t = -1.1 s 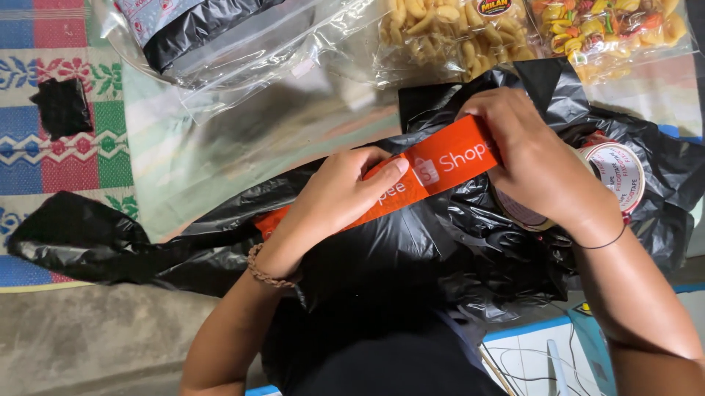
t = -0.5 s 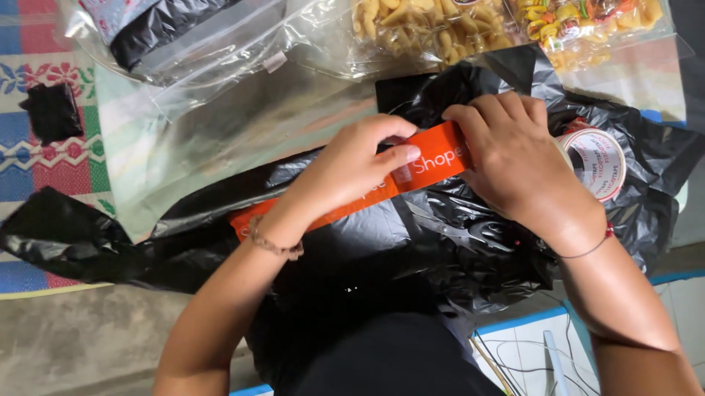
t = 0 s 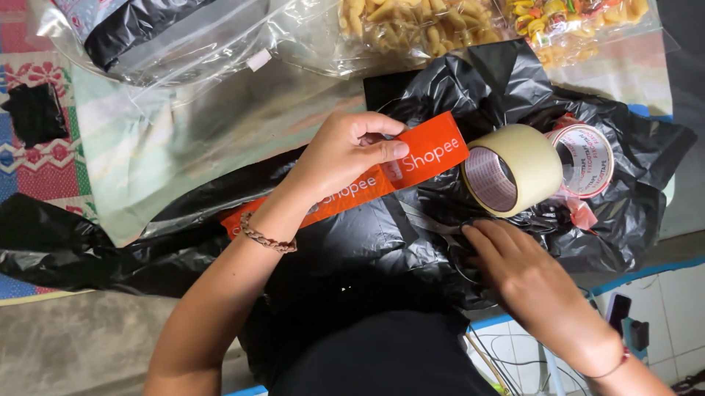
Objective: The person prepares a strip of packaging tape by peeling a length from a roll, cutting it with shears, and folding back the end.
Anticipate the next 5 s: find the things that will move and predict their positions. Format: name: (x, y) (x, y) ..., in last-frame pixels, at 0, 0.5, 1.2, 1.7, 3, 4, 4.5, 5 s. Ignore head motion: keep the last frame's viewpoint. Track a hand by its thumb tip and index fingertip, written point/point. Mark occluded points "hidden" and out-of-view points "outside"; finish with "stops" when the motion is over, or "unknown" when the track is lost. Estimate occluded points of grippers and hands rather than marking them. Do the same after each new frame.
black-handled scissors: (454, 234) (467, 244) (441, 273) (433, 264) (419, 250) (422, 250) (420, 249) (420, 244)
right hand: (473, 267)/(466, 227) (491, 283)/(486, 231) (448, 321)/(452, 282) (433, 300)/(439, 269) (414, 284)/(425, 255) (416, 276)/(436, 257) (414, 271)/(452, 265) (414, 265)/(450, 259)

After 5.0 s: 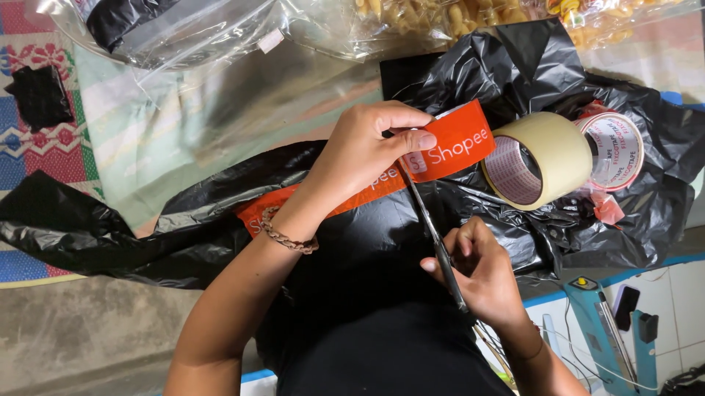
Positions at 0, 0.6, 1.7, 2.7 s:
right hand: (428, 259)/(465, 253) (427, 254)/(460, 244) (421, 252)/(457, 241) (420, 248)/(458, 234)

